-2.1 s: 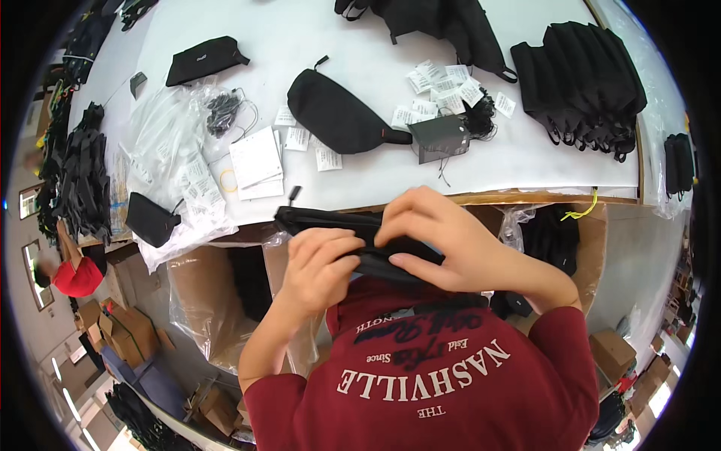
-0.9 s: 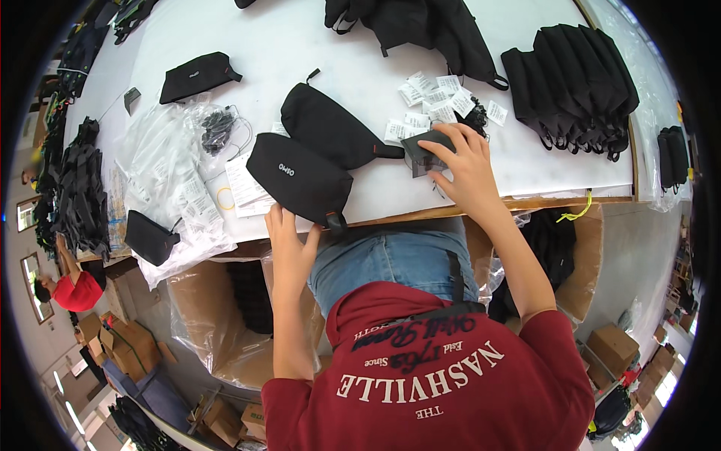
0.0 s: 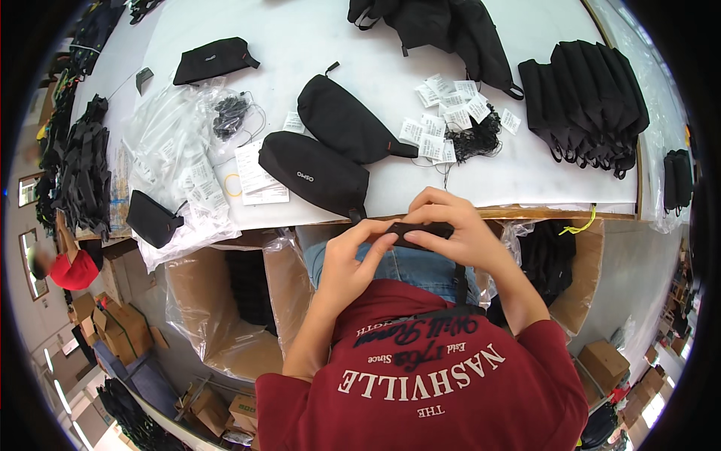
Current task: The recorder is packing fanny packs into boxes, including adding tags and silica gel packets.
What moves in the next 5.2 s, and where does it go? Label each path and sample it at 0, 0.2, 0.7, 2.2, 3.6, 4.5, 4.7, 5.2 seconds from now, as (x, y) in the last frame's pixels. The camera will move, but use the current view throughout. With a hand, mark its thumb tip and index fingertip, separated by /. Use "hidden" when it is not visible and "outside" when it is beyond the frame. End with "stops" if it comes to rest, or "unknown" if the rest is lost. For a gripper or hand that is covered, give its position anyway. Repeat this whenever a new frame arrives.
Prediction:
black and white hang tag with string: (417, 232) (391, 234) (392, 220) (406, 210) (404, 204) (392, 205) stops
left hand: (391, 241)/(392, 225) (373, 234)/(371, 223) (359, 226)/(357, 220) (376, 228)/(374, 236) (362, 228)/(354, 222) (381, 239)/(379, 235) (388, 243)/(383, 241) (385, 244)/(381, 244)
right hand: (412, 242)/(408, 233) (401, 224)/(390, 220) (412, 194)/(373, 221) (454, 204)/(461, 196) (378, 231)/(380, 224) (405, 225)/(400, 210) (403, 231)/(397, 213) (398, 236)/(396, 213)

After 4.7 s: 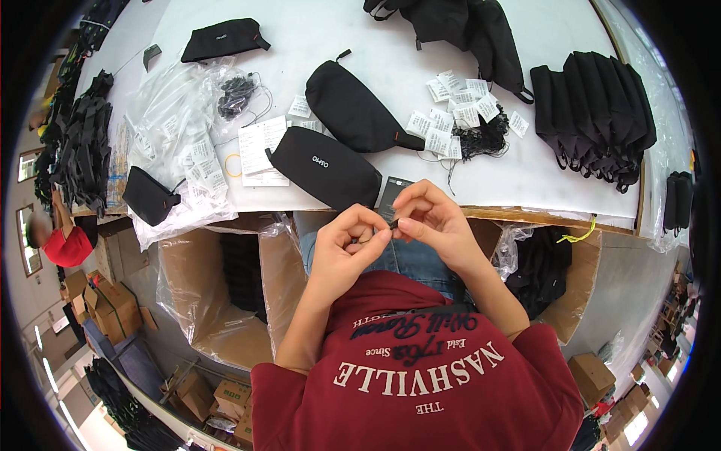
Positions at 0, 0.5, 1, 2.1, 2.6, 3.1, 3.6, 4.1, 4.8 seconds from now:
black zip pouch with white logo: (326, 167) (326, 167) (326, 167) (334, 170) (350, 196) (346, 209) (363, 231) (407, 248) (403, 232)
black and white hang tag with string: (394, 195) (396, 196) (396, 197) hidden hidden (435, 230) (494, 187) (462, 144) hidden
left hand: (387, 234)/(382, 232) (384, 235)/(380, 235) (385, 237)/(379, 238) (390, 257)/(384, 242) (342, 227)/(350, 206) (333, 226)/(330, 212) (349, 245)/(340, 233) (392, 278)/(388, 260) (388, 243)/(387, 230)
right hand: (403, 223)/(398, 205) (398, 227)/(397, 205) (393, 238)/(397, 221) (365, 205)/(362, 182) (396, 213)/(399, 200) (422, 247)/(412, 178) (533, 184)/(491, 142) (482, 141)/(456, 142) (412, 253)/(418, 237)

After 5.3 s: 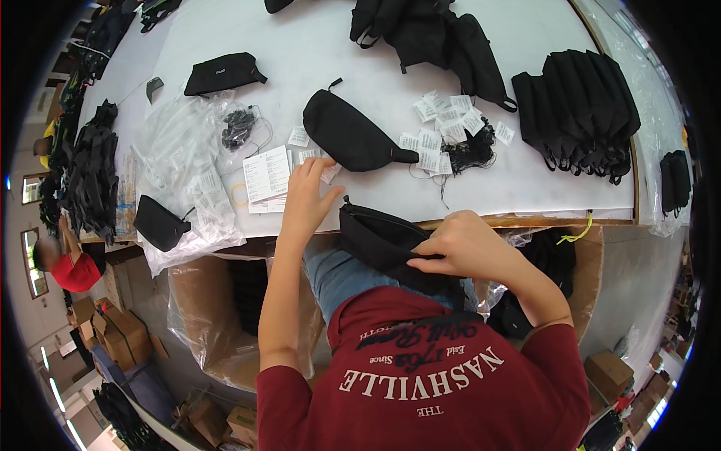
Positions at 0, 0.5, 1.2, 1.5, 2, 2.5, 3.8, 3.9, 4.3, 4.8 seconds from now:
black zip pouch with white logo: (389, 242) (394, 226) (335, 177) (398, 205) (350, 171) (340, 166) (666, 105) hidden (623, 104) (629, 109)
left hand: (339, 188)/(332, 169) (379, 212)/(381, 200) (349, 193)/(338, 167) (398, 218)/(397, 188) (343, 155)/(363, 161) (329, 158)/(348, 152) (266, 185)/(248, 166) (260, 186)/(235, 169) (264, 188)/(235, 176) (251, 180)/(231, 176)
right hand: (417, 265)/(427, 255) (418, 247)/(425, 238) (422, 198)/(419, 199) (425, 154)/(419, 133) (403, 241)/(406, 234) (407, 227)/(408, 202) (666, 138)/(677, 136) (670, 134)/(678, 132) (634, 127)/(633, 117) (640, 129)/(644, 117)

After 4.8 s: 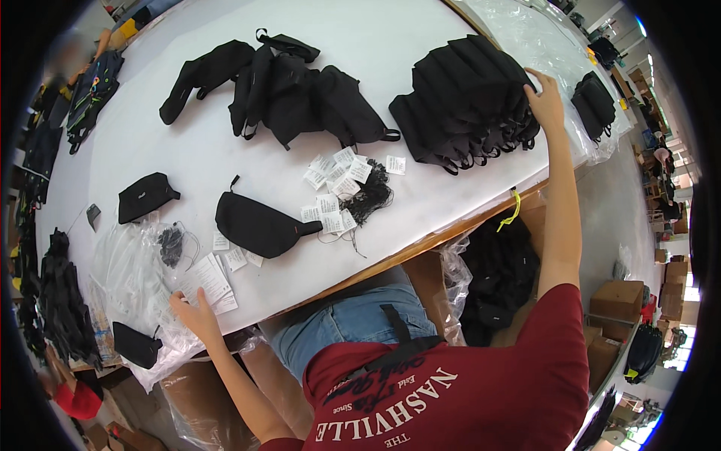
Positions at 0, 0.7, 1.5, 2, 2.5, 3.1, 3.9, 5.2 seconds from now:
black zip pouch: (258, 225) (258, 225) (258, 225) (258, 225) (258, 225) (258, 225) (258, 225) (256, 263)
black and white hang tag: (206, 281) (224, 302) (269, 290) (283, 282) (280, 293) (316, 285) (326, 311) (317, 275)
thin black tag string: hidden (359, 252) (342, 227) (337, 192) (343, 192) (324, 259) (327, 281) hidden
left hand: (197, 290)/(180, 290) (220, 295)/(230, 288) (288, 291)/(273, 283) (290, 284)/(281, 266) (287, 288)/(280, 284) (319, 285)/(309, 282) (320, 286)/(320, 287) (277, 315)/(272, 310)
right hand: (527, 82)/(527, 68) (365, 250)/(362, 246) (340, 227)/(342, 221) (345, 180)/(337, 160) (343, 181)/(354, 151) (332, 271)/(331, 248) (331, 287)/(336, 283) (290, 323)/(291, 317)

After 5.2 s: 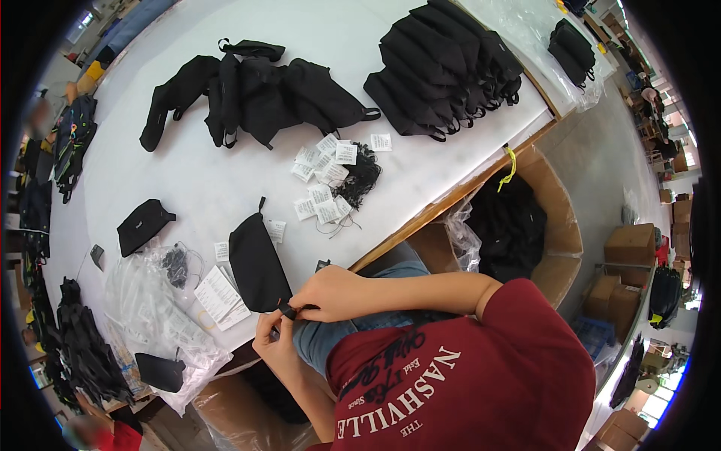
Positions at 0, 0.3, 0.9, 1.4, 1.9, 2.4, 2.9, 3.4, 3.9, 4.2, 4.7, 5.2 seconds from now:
black zip pouch: (258, 265) (249, 269) (249, 269) (249, 269) (249, 269) (267, 261) (308, 292) (296, 289) (291, 299) (301, 292) (320, 299) (338, 314)
black and white hang tag: (323, 266) (319, 267) (307, 270) (307, 267) (335, 308) (341, 275) (345, 274) (350, 273) (355, 272) (360, 259) (378, 239) (408, 163)
thin black tag string: hidden hidden (312, 285) (314, 288) (317, 303) hidden hidden hidden hidden hidden (336, 240) (379, 225)
left hand: (290, 313)/(284, 310) (267, 319)/(263, 319) (309, 291)/(308, 294) (313, 291)/(310, 298) (325, 305)/(314, 305) (356, 308)/(347, 307) (285, 299)/(286, 279) (288, 316)/(292, 299) (283, 316)/(279, 303) (294, 311)/(284, 303) (309, 307)/(305, 305) (325, 336)/(315, 327)
right hand: (304, 319)/(304, 313) (294, 310)/(292, 295) (316, 275)/(317, 272) (316, 284)/(321, 281) (317, 304)/(326, 303) (297, 260)/(302, 268) (314, 281)/(319, 278) (325, 290)/(325, 285) (346, 294)/(319, 279) (351, 285)/(327, 268) (369, 262)/(345, 245) (410, 155)/(408, 167)

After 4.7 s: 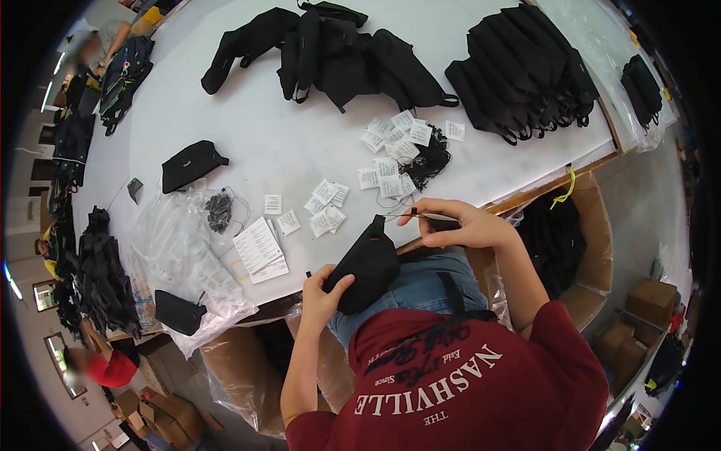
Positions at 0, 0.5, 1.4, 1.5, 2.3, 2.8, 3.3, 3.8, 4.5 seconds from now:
black zip pouch: (364, 271) (382, 290) (386, 296) (393, 297) (373, 289) (364, 260) (310, 240) (320, 237) (363, 247)
black and white hang tag: (442, 224) (485, 158) (407, 176) (375, 227) hidden hidden hidden hidden hidden
thin black tag string: (400, 215) (444, 211) (425, 224) hidden hidden hidden hidden hidden hidden
left hand: (350, 277)/(345, 273) (362, 309)/(353, 298) (376, 323)/(368, 307) (381, 322)/(375, 306) (331, 236)/(324, 231) (325, 231)/(322, 227) (328, 257)/(321, 232) (333, 246)/(311, 228) (378, 253)/(366, 230)
right hand: (428, 246)/(406, 223) (489, 151)/(484, 162) (408, 158)/(401, 186) (368, 227)/(387, 235) (407, 303)/(420, 281) (403, 275)/(429, 257) (358, 266)/(363, 255) (386, 224)/(381, 219) (389, 196)/(386, 190)

